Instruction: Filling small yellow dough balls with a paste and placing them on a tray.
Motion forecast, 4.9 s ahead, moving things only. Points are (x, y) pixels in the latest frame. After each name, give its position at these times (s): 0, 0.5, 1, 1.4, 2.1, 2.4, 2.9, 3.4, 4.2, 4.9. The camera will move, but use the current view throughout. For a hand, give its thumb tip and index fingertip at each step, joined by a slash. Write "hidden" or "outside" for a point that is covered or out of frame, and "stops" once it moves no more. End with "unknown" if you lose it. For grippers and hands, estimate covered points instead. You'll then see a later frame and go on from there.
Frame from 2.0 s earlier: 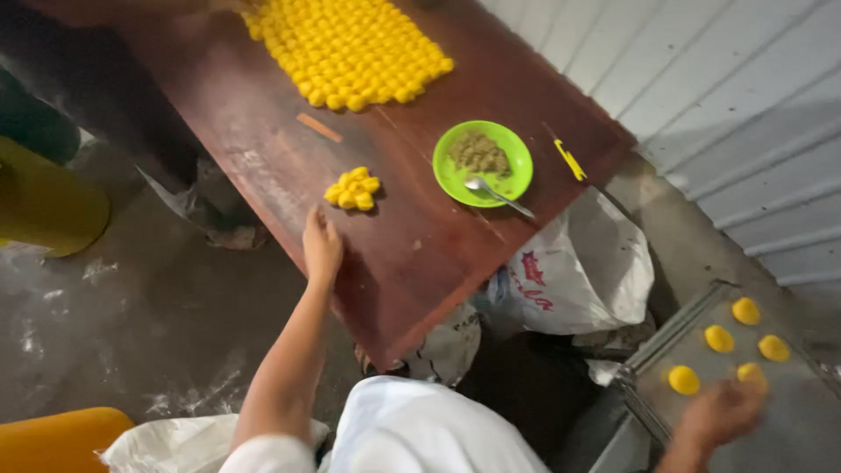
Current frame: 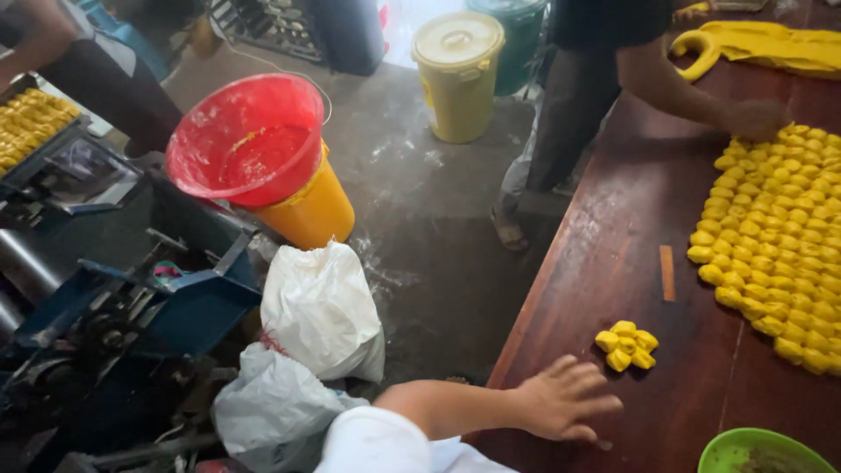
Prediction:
metal spoon: outside outside outside outside outside outside (652, 456) outside outside outside
yellow dough ball: hidden (529, 383) hidden hidden (536, 408) (574, 413) (607, 424) (611, 417) (629, 467) (578, 437)
left hand: (592, 435)/(614, 401) (604, 439)/(632, 398) (606, 431)/(631, 400) (588, 428)/(613, 395) (539, 406)/(534, 395) (579, 396)/(583, 393) (598, 399)/(611, 400) (597, 389)/(618, 401) outside/(645, 460) (563, 427)/(593, 428)

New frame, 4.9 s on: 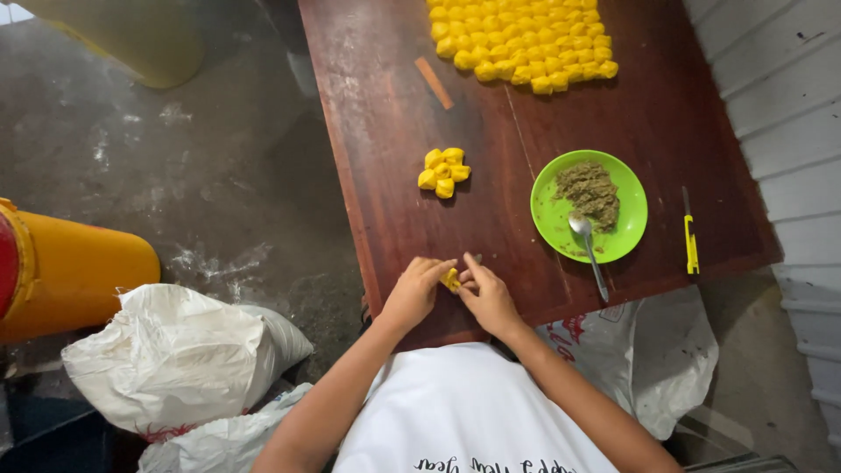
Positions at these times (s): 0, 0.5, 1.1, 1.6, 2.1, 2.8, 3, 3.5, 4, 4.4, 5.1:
yellow dough ball: (451, 279) (447, 275) (449, 275) (449, 274) (452, 276) (456, 280) (456, 282) outside outside outside hidden
yellow dough ball: (427, 180) (427, 180) (427, 180) (427, 180) (427, 180) (427, 180) (427, 180) (427, 180) (427, 180) (425, 193) (413, 262)
left hand: (436, 282)/(453, 265) (450, 286)/(447, 276) (444, 281)/(442, 278) (446, 276)/(442, 275) (399, 259)/(385, 235) (415, 272)/(413, 247) (408, 272)/(407, 252) (427, 277)/(424, 256) (421, 259)/(421, 231) (422, 202)/(422, 190) (417, 272)/(414, 247)
right hand: (461, 292)/(466, 255) (455, 289)/(451, 277) (454, 284)/(451, 277) (456, 281)/(453, 275) (412, 274)/(416, 234) (492, 332)/(503, 312) (451, 286)/(465, 269) outside outside (529, 399)/(545, 381) (546, 309)/(541, 292)

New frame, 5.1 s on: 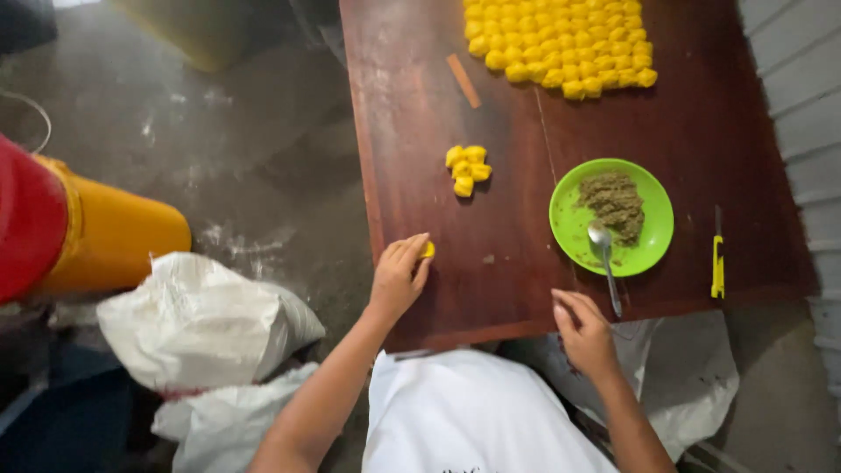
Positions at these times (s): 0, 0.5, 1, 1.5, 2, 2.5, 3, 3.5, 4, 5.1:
metal spoon: (607, 263) (607, 263) (607, 263) (603, 249) (609, 241) (552, 242) (505, 267) (599, 246) (605, 258) (605, 258)
yellow dough ball: (427, 250) (428, 258) (429, 266) (426, 260) (424, 255) (473, 254) (473, 256) (490, 253) (518, 282) (473, 278)
left hand: (429, 260)/(429, 234) (478, 240)/(470, 197) (474, 219)/(465, 181) (460, 230)/(457, 194) (425, 258)/(418, 250) (456, 243)/(464, 232) (455, 246)/(470, 240) (477, 282)/(480, 229) (516, 310)/(520, 261) (468, 296)/(469, 252)
right hand: (556, 309)/(554, 292) (556, 301)/(552, 284) (576, 325)/(576, 309) (603, 283)/(613, 262) (619, 275)/(620, 252) (582, 282)/(576, 261) (547, 304)/(525, 278) (609, 283)/(612, 260) (529, 298)/(540, 266) (477, 294)/(479, 268)

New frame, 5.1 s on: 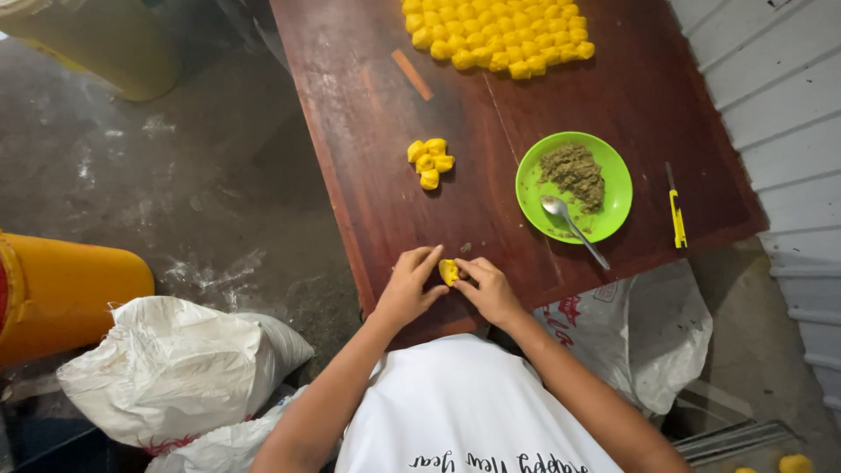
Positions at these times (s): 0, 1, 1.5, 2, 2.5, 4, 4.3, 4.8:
yellow dough ball: (449, 272) (448, 271) (445, 274) (442, 278) outside hidden hidden hidden
yellow dough ball: (430, 180) (430, 180) (430, 180) (430, 180) (430, 180) (403, 200) hidden hidden
left hand: (447, 291)/(441, 247) (443, 276)/(445, 271) (388, 252)/(375, 227) (392, 254)/(387, 233) (379, 269)/(381, 246) (400, 215)/(400, 196) (388, 262)/(389, 243) (422, 230)/(404, 195)
right hand: (456, 286)/(453, 261) (450, 278)/(449, 272) (402, 274)/(407, 234) (440, 283)/(444, 274) outside (548, 370)/(559, 360) (542, 300)/(546, 285) (546, 268)/(544, 253)

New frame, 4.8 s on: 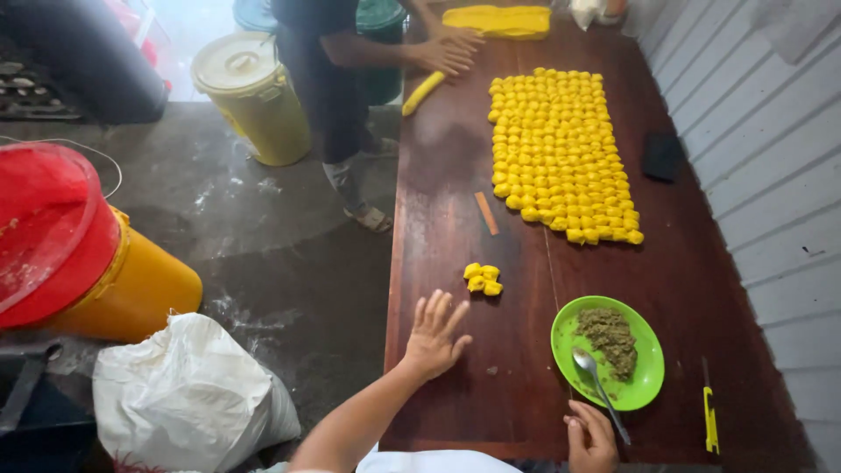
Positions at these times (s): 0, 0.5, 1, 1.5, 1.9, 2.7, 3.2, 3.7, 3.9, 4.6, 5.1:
metal spoon: (599, 390) (599, 390) (599, 390) (592, 377) (619, 360) (547, 365) (522, 382) (603, 394) stops
yellow dough ball: hidden hidden (438, 364) (437, 361) (435, 359) (483, 357) (485, 363) (526, 383) (530, 396) (473, 388) (471, 387)
left hand: (466, 339)/(461, 304) (478, 345)/(476, 304) (494, 329)/(501, 293) (466, 345)/(469, 310) (436, 360)/(429, 343) (468, 342)/(477, 336) (467, 342)/(483, 346) (513, 415)/(521, 354) (521, 425)/(532, 374) (468, 380)/(490, 364) (468, 395)/(470, 382)
right hand: (573, 422)/(574, 406) (560, 437)/(567, 421) (577, 441)/(585, 428) (604, 417)/(615, 395) (616, 383)/(622, 357) (574, 409)/(565, 384) (564, 435)/(549, 402) (528, 417)/(557, 376) (527, 410)/(544, 382) (478, 406)/(499, 367) (472, 400)/(474, 382)

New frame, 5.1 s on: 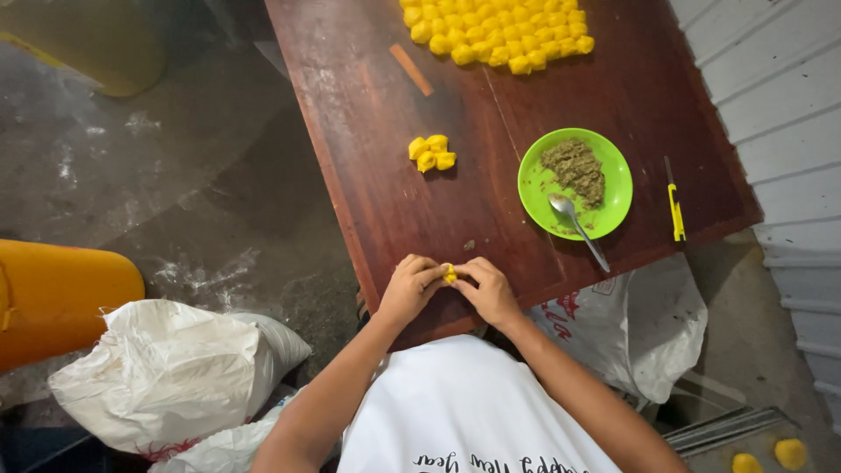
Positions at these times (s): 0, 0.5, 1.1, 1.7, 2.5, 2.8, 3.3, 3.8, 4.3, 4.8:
yellow dough ball: (449, 275) (449, 273) (461, 292) (471, 307) outside outside hidden hidden hidden hidden
yellow dough ball: (426, 160) (426, 160) (426, 160) (426, 160) (426, 160) (426, 160) (407, 151) (394, 243) (396, 259) (399, 275)
left hand: (448, 284)/(447, 270) (447, 277)/(446, 272) (383, 267)/(377, 244) (394, 287)/(400, 267) (423, 275)/(433, 266) (437, 283)/(448, 264) (413, 159)/(408, 141) (410, 255)/(397, 218) (432, 247)/(413, 206) (442, 227)/(435, 185)
right hand: (454, 286)/(451, 268) (452, 279)/(450, 272) (416, 274)/(417, 239) (467, 307)/(471, 292) outside outside (608, 440)/(630, 435) (558, 289)/(561, 272) (590, 282)/(588, 266) (575, 278)/(587, 258)

